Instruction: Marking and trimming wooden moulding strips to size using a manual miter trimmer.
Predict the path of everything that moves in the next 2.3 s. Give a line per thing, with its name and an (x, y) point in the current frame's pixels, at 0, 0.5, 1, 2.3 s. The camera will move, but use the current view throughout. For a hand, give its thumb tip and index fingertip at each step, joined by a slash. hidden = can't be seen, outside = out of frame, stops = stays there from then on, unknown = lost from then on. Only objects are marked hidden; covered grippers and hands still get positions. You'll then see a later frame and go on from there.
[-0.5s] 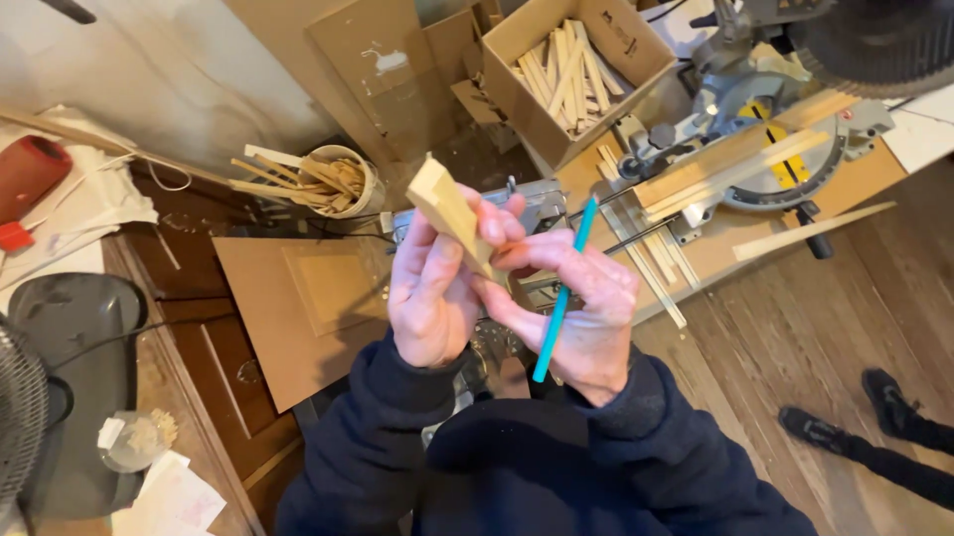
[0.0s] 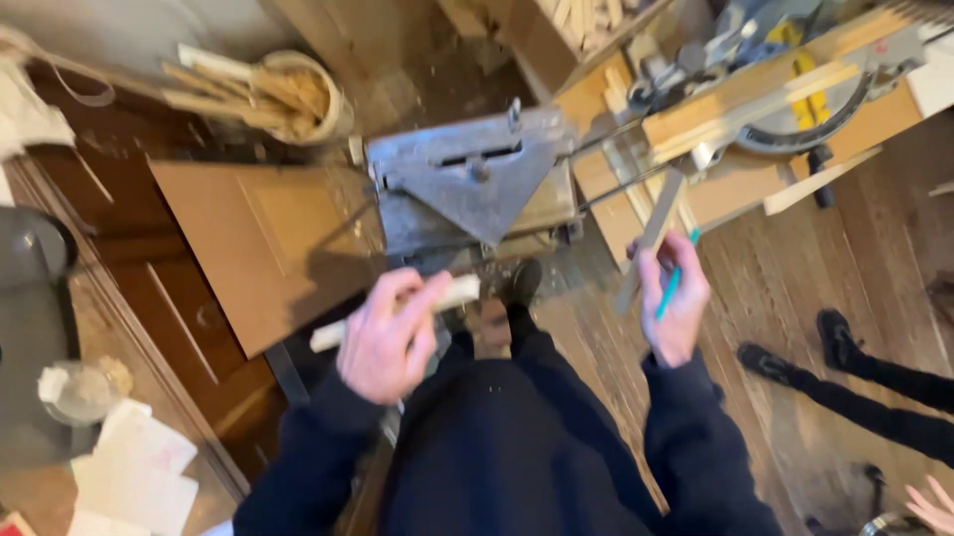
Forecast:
pale wooden moulding strip: (395, 313) (410, 250) stops
teal pencil: (675, 277) hidden hidden (614, 212)
left hand: (431, 312)/(442, 277) (434, 257)/(451, 230) (452, 254)/(455, 235) (446, 255)/(457, 233)
right hand: (630, 255)/(646, 231) (629, 196)/(630, 181) (633, 204)/(634, 191) (604, 185)/(607, 179)

